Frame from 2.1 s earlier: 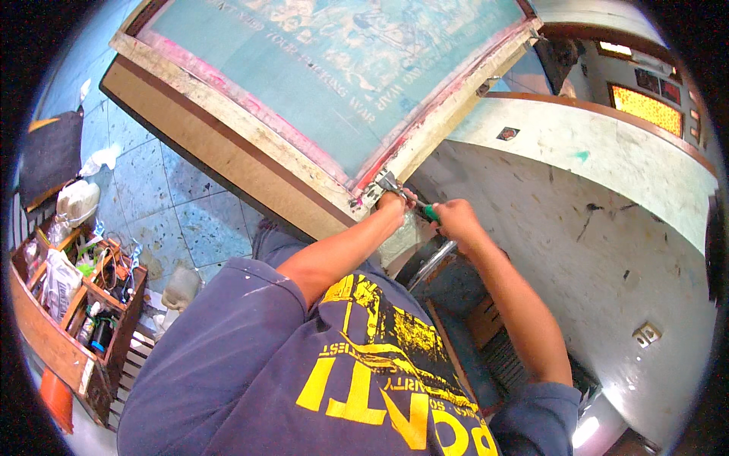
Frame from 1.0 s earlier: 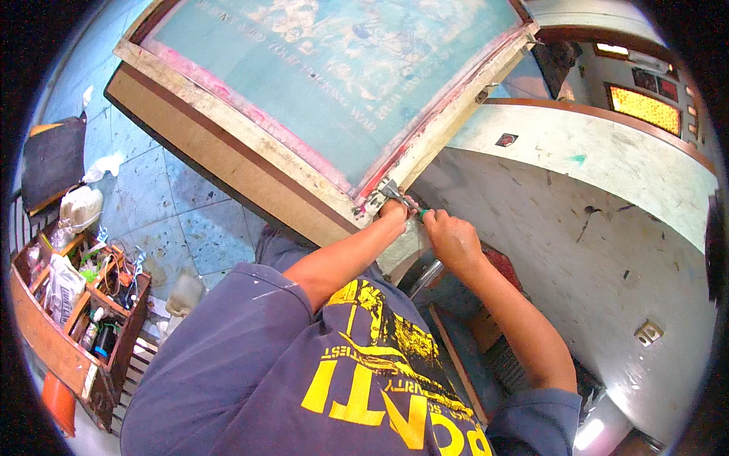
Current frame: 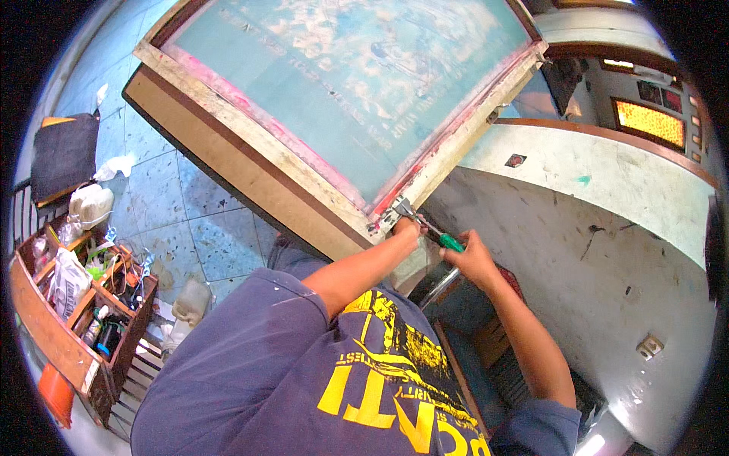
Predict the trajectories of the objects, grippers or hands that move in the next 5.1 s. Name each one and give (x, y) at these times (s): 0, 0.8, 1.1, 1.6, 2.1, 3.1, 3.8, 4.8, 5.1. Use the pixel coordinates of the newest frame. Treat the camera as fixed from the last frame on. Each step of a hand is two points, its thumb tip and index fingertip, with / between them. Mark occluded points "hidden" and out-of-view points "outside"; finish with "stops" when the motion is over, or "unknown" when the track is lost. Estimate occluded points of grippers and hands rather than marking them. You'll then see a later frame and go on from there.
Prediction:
left hand: (410, 213)/(414, 217) (413, 235)/(416, 239) (406, 258)/(406, 260) (345, 178)/(346, 165) (342, 184)/(341, 170) (349, 185)/(346, 175) (354, 179)/(344, 172) stops
right hand: (454, 247)/(462, 238) (447, 248)/(452, 243) (446, 239)/(453, 242) (448, 233)/(450, 234) (441, 240)/(442, 248) (452, 243)/(455, 245) (446, 223)/(450, 235) (453, 237)/(460, 231) (454, 240)/(457, 234)

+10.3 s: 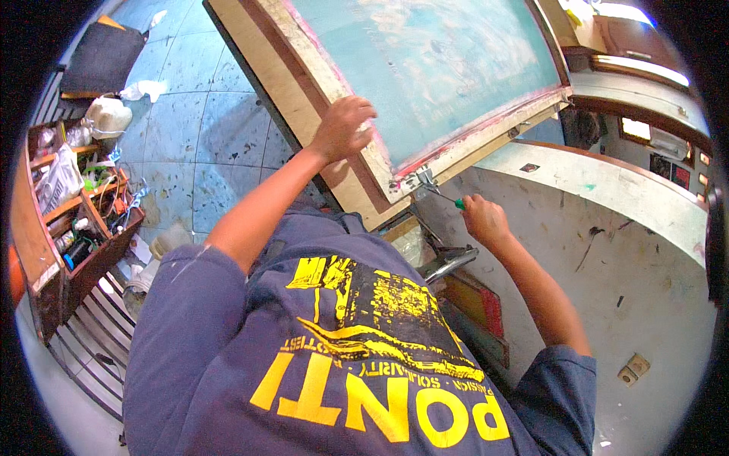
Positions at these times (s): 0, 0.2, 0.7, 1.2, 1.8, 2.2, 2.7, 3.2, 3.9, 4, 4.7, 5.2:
left hand: (371, 131)/(370, 118) (326, 159)/(325, 145) (238, 255)/(234, 250) (248, 222)/(243, 217) (226, 245)/(222, 244) (231, 230)/(226, 228) (243, 227)/(239, 228) (240, 234)/(237, 234) (230, 226)/(230, 227) (230, 227)/(230, 228) (226, 237)/(225, 238) (398, 193)/(414, 159)

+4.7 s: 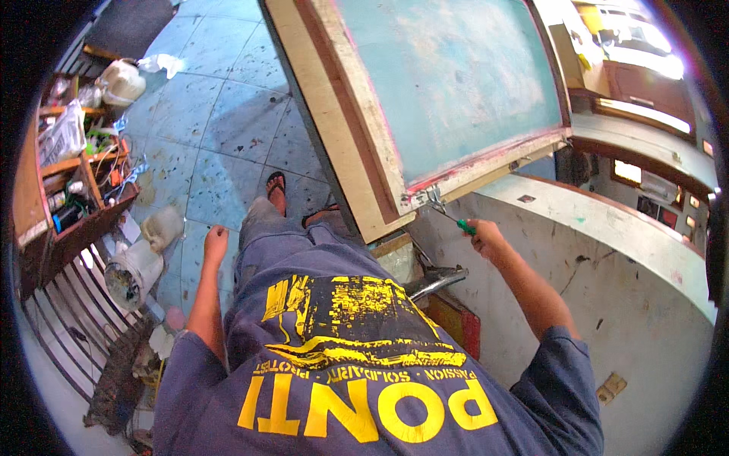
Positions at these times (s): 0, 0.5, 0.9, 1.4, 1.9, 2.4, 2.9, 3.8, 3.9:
green-handled screwdriver: (458, 222) (451, 218) (449, 220) (446, 232) (444, 230) (438, 234) (448, 229) stops
left hand: (226, 227)/(225, 228) (408, 205)/(428, 175) (409, 205)/(431, 179) (411, 209)/(433, 185) stops
right hand: (466, 221)/(467, 225) (457, 228)/(457, 225) (453, 232)/(453, 232) (451, 236)/(450, 244) (450, 234)/(449, 243) (444, 246)/(446, 246) (455, 243)/(457, 242) (457, 237)/(456, 241) (457, 236)/(457, 239)

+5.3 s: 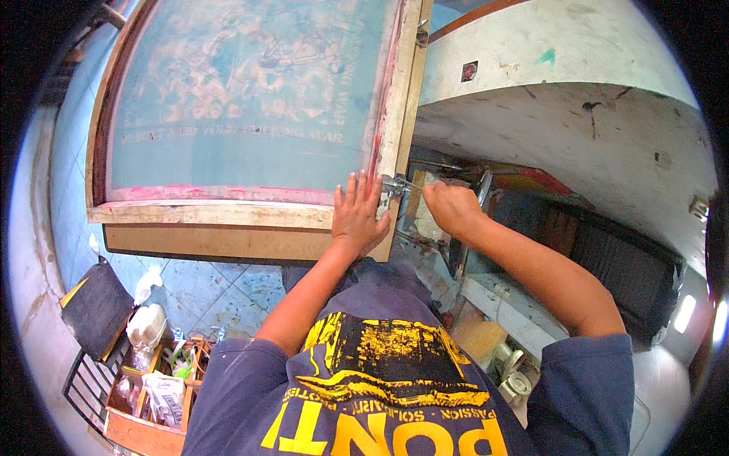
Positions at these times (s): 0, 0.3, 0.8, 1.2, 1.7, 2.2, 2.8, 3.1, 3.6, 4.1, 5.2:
green-handled screwdriver: (424, 190) (425, 183) (423, 180) (420, 180) (442, 181) (442, 231) (319, 265) (303, 317) (304, 354) (293, 386) hidden
left hand: (385, 212)/(377, 175) (386, 213)/(377, 176) (384, 209)/(376, 172) (384, 209)/(376, 173) (387, 198)/(386, 169) (393, 191)/(377, 183) (321, 256)/(333, 255) (297, 308)/(305, 305) (300, 345)/(304, 343) (282, 381)/(286, 379) (206, 345)/(208, 348)
right hand: (432, 201)/(438, 198) (425, 184)/(438, 190) (435, 192)/(439, 190) (428, 187)/(432, 188) (449, 199)/(454, 189) (446, 249)/(446, 234) (403, 200)/(414, 187) (381, 177)/(394, 173) (396, 159)/(407, 160) (398, 153)/(413, 156) (423, 170)/(429, 185)

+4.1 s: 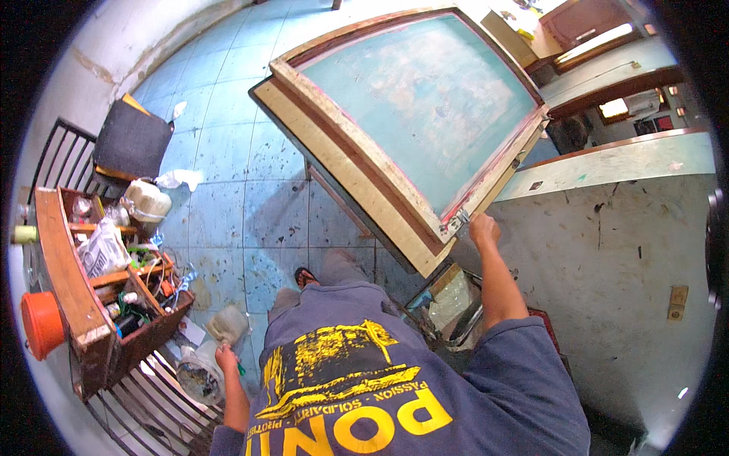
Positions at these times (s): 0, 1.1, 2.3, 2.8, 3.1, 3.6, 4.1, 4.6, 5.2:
green-handled screwdriver: (229, 356) hidden (172, 135) (175, 129) (173, 125) (176, 63) (221, 33) (279, 10) outside
left hand: (225, 342)/(229, 345) (203, 243)/(199, 248) (178, 133)/(174, 138) (179, 130)/(175, 135) (177, 125)/(172, 129) (181, 64)/(178, 69) (228, 34)/(221, 37) (284, 11)/(278, 14) outside
right hand: (474, 212)/(478, 224) (481, 234)/(477, 251) (472, 238)/(474, 252) (476, 245)/(472, 263) (432, 186)/(442, 202) (340, 84)/(365, 83) (372, 65)/(395, 63) (415, 44)/(430, 45) (437, 28)/(439, 39)

